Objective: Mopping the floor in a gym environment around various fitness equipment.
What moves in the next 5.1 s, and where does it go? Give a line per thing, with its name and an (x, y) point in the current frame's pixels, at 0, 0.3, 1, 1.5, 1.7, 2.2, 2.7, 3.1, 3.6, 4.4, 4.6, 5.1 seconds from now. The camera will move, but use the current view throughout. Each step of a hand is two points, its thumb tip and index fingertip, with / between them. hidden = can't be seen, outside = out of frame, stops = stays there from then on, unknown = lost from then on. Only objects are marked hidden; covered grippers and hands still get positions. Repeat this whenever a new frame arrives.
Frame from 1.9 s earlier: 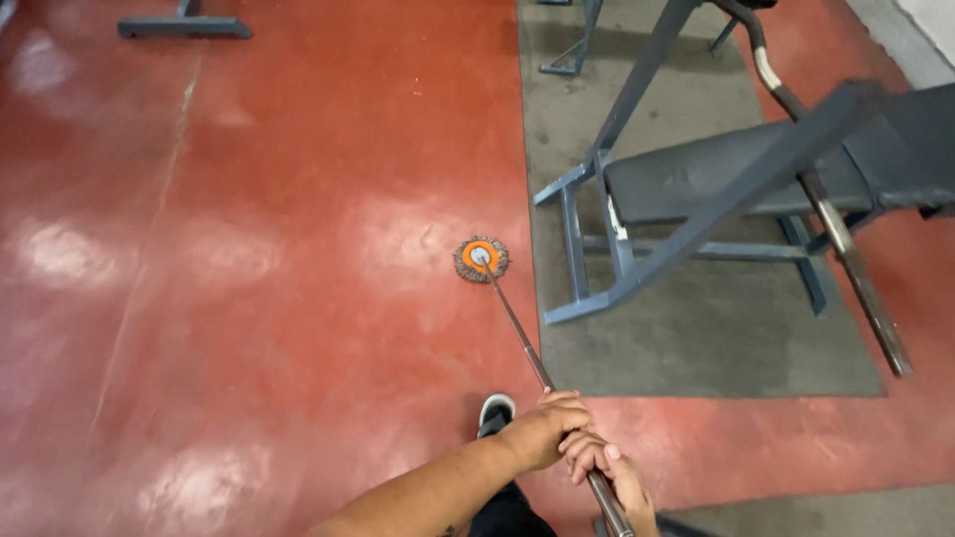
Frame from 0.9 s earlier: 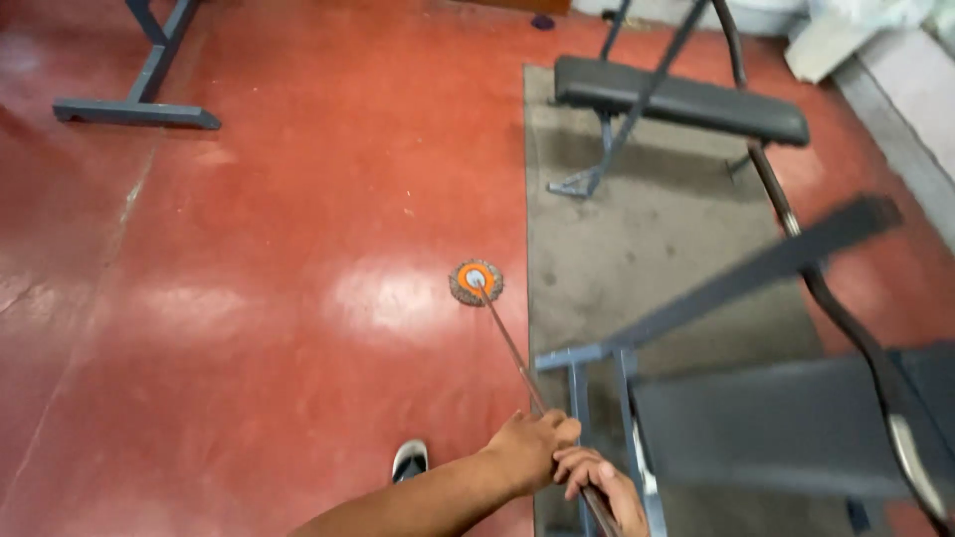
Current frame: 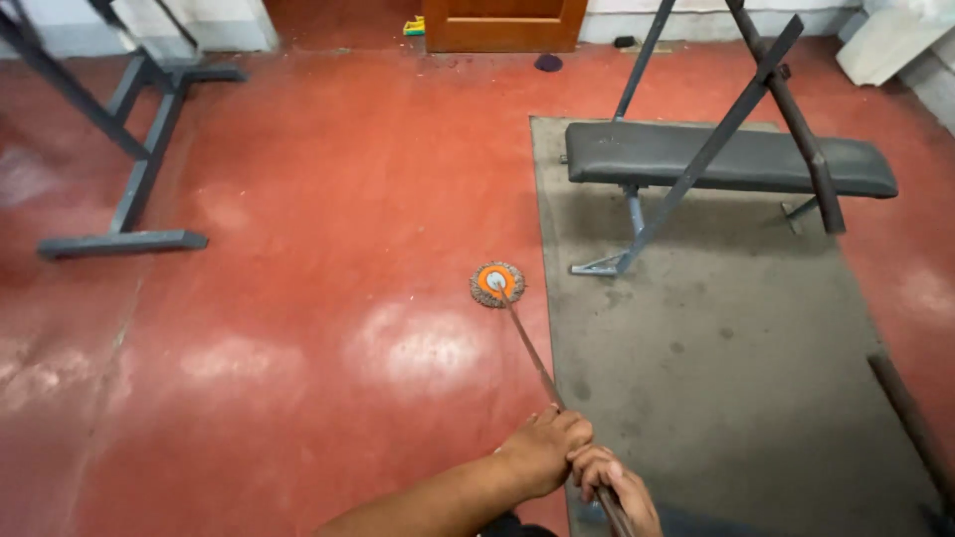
spin mop with round orange head and metal handle: (497, 285) (489, 278) (481, 242) (488, 230) (489, 211) (498, 142) (518, 95) (513, 99) (482, 166) (444, 183) (439, 144) (466, 57)
left hand: (572, 462)/(580, 443) (560, 464)/(564, 448) (540, 425)/(550, 406) (533, 410)/(545, 389) (527, 391)/(539, 367) (548, 287)/(555, 268) (559, 222)/(561, 209) (550, 229)/(551, 215) (519, 319)/(522, 294) (484, 340)/(490, 323) (480, 289)/(485, 276) (509, 179)/(513, 170)
right hand: (615, 466)/(588, 499) (589, 469)/(554, 492) (572, 429)/(546, 454) (571, 413)/(542, 438) (562, 387)/(532, 414) (578, 265)/(559, 294) (576, 190)/(565, 214) (563, 198)/(554, 224) (533, 279)/(515, 307) (493, 310)/(478, 349) (490, 259)/(479, 296) (524, 147)/(512, 176)

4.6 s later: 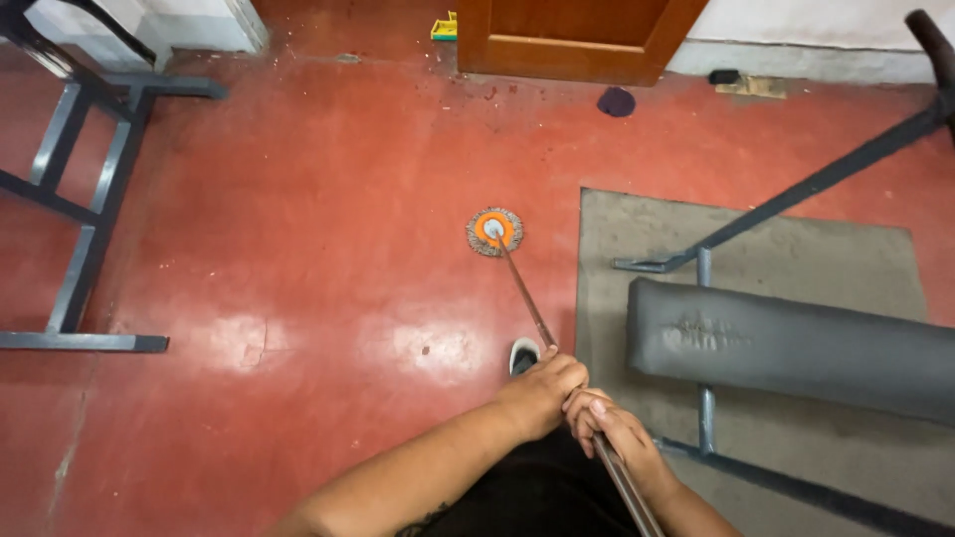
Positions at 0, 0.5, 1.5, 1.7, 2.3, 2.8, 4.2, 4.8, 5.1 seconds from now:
spin mop with round orange head and metal handle: (494, 231) (494, 85) (467, 42) (462, 62) (408, 203) (390, 222) (389, 206) (384, 219) (379, 225)
left hand: (576, 401)/(580, 385) (574, 235)/(578, 222) (538, 185)/(541, 174) (530, 217)/(534, 200) (503, 391)/(500, 354) (481, 396)/(488, 383) (465, 373)/(473, 358) (452, 375)/(456, 363) (448, 389)/(451, 368)
right hand: (600, 399)/(592, 443) (597, 208)/(588, 246) (555, 135)/(549, 186) (543, 164)/(536, 217) (499, 359)/(489, 396) (456, 394)/(460, 435) (455, 359)/(459, 393) (439, 366)/(434, 399) (433, 374)/(424, 406)

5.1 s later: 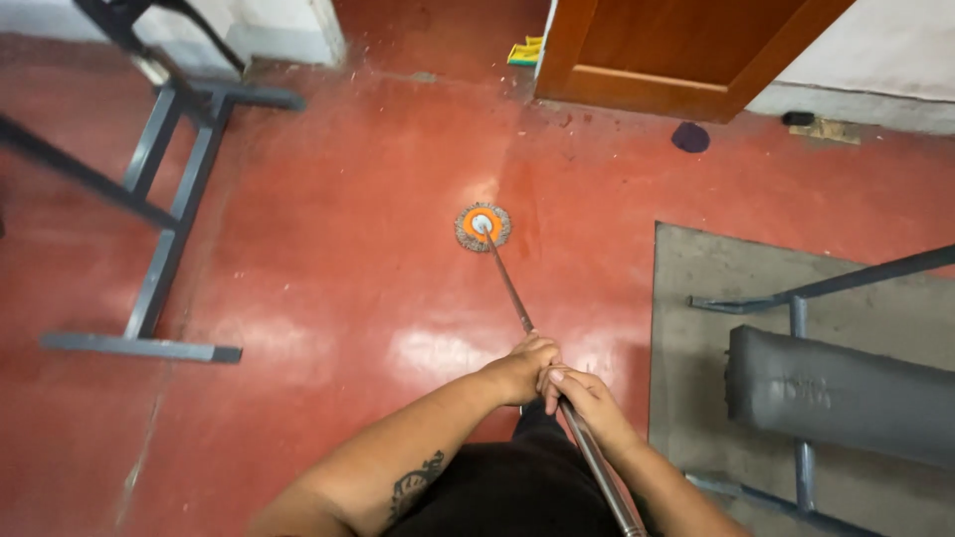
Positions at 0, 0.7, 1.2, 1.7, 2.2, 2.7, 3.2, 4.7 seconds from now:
spin mop with round orange head and metal handle: (482, 227) (459, 281) (501, 315) (417, 250) (352, 150) (363, 91) (365, 167) (374, 256)
left hand: (555, 387)/(556, 366) (565, 435)/(567, 423) (599, 472)/(603, 467) (511, 398)/(512, 395) (437, 279)/(440, 279) (438, 222)/(439, 210) (449, 312)/(452, 289) (523, 440)/(513, 431)
right hand: (556, 372)/(550, 405) (570, 442)/(574, 484) (619, 497)/outside (516, 406)/(520, 448) (430, 266)/(435, 302) (431, 185)/(431, 226) (442, 288)/(445, 324) (530, 520)/(529, 528)

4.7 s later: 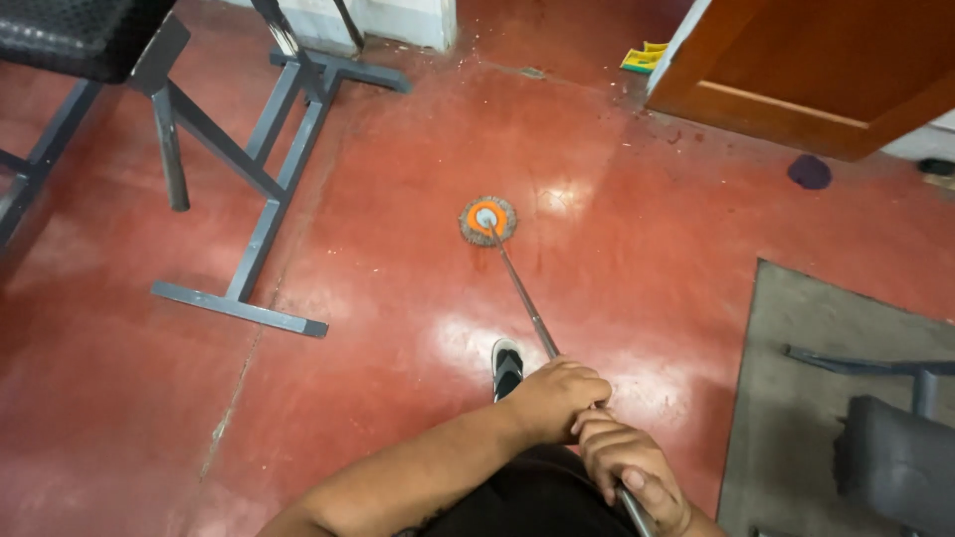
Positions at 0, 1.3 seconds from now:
spin mop with round orange head and metal handle: (488, 221) (498, 115)
left hand: (603, 420)/(593, 410) (570, 268)/(567, 265)
right hand: (632, 474)/(619, 492) (589, 249)/(589, 291)

